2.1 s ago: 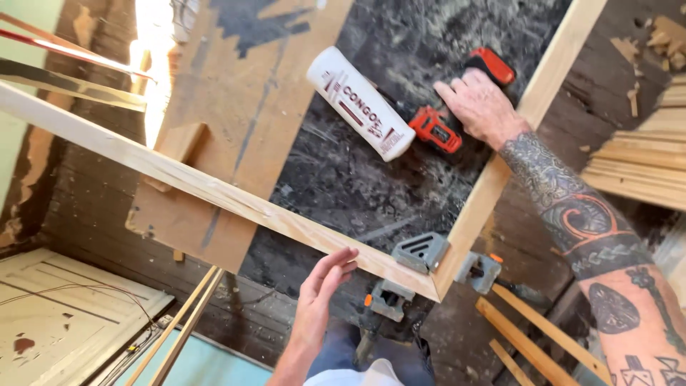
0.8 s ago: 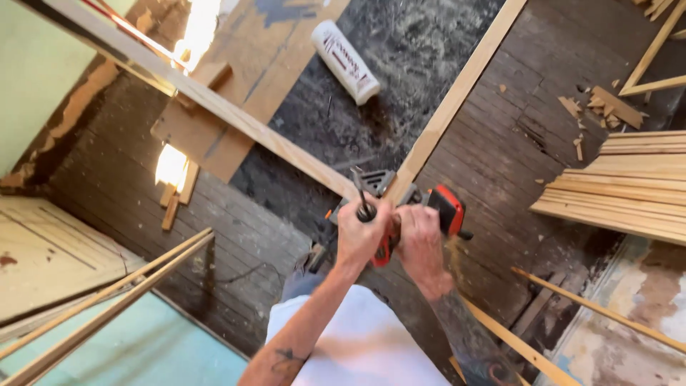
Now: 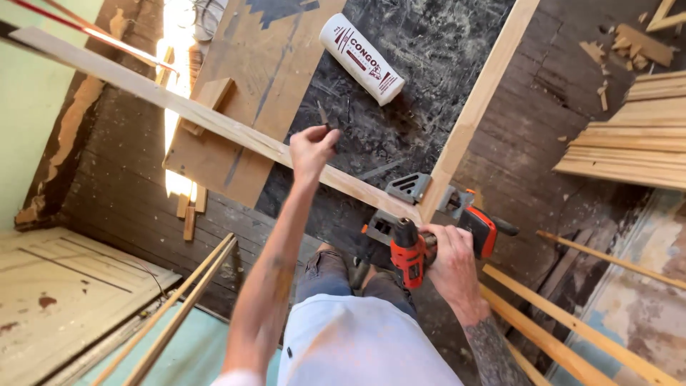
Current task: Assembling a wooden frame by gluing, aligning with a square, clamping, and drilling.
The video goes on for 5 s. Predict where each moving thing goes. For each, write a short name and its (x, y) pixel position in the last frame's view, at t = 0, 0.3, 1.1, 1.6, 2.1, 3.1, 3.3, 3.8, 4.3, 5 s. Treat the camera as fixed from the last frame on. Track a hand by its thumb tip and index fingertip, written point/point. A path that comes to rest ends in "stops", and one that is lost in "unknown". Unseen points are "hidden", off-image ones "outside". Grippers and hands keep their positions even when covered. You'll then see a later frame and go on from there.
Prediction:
orange and black cordless drill: (422, 249) (409, 248) (397, 242) (395, 236) (385, 228) (425, 280) (430, 299) (435, 325) (458, 338) (448, 340)
thin twist drill bit: (348, 109) (348, 109) (348, 109) (349, 107) (349, 105) (435, 223) (457, 256) (472, 310) (488, 322) (479, 319)
left hand: (339, 135)/(331, 130) (319, 127)/(310, 123) (372, 221)/(366, 163) (332, 170)/(338, 148) (350, 117)/(342, 120) (437, 245)/(440, 235) (452, 282)/(455, 272) (467, 327)/(472, 318) (483, 373)/(470, 322) (492, 380)/(482, 316)
right hand: (425, 254)/(421, 230) (414, 256)/(410, 227) (374, 240)/(394, 220) (385, 225)/(392, 213) (370, 211)/(377, 206) (410, 260)/(421, 256) (417, 278)/(430, 274) (424, 305)/(437, 299) (431, 332)/(440, 302) (423, 347)/(435, 300)

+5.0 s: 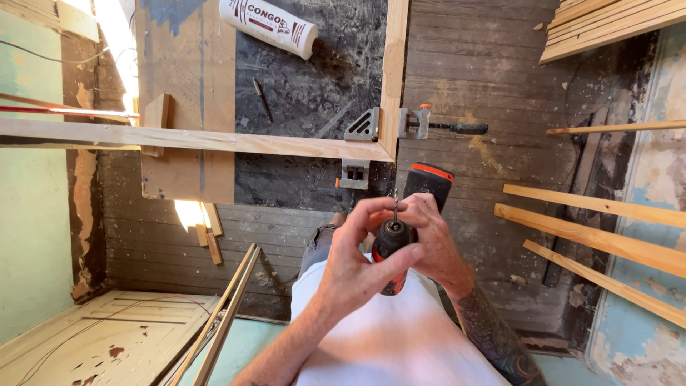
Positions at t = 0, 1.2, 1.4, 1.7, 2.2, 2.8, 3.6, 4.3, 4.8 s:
orange and black cordless drill: (399, 244) (402, 248) (402, 248) (402, 249) (402, 248) (402, 247) (410, 244) (470, 258) (457, 297)
thin twist drill bit: (396, 207) (408, 204) (408, 203) (406, 204) (407, 196) (411, 189) (404, 194) (421, 205) (435, 233)
left hand: (425, 258)/(398, 204) (399, 212)/(410, 198) (399, 214)/(407, 204) (396, 211)/(405, 200) (400, 222)/(403, 202) (401, 202)/(415, 195) (427, 241)/(413, 198) (466, 204)/(449, 230) (479, 251)/(457, 271)
right hand: (391, 264)/(397, 220) (390, 237)/(400, 221) (391, 237)/(401, 220) (389, 241)/(403, 222) (388, 240)/(402, 226) (390, 242)/(403, 219) (399, 239)/(402, 215) (488, 238)/(469, 219) (464, 275)/(464, 275)

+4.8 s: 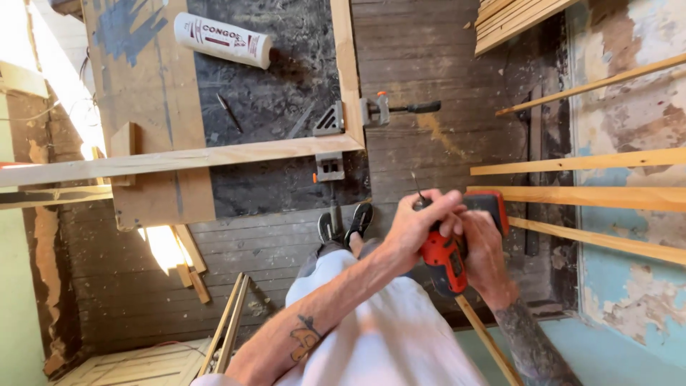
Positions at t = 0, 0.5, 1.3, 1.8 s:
orange and black cordless drill: (448, 244) (444, 249) (423, 162) (419, 169)
thin twist drill bit: (416, 186) (415, 197) (375, 158) (365, 171)
left hand: (458, 192)/(443, 216) (450, 194)/(445, 205) (387, 148)/(335, 128) (386, 145)/(335, 132)
right hand: (451, 227)/(450, 227) (442, 242)/(440, 237) (425, 140)/(421, 147) (405, 158)/(404, 168)

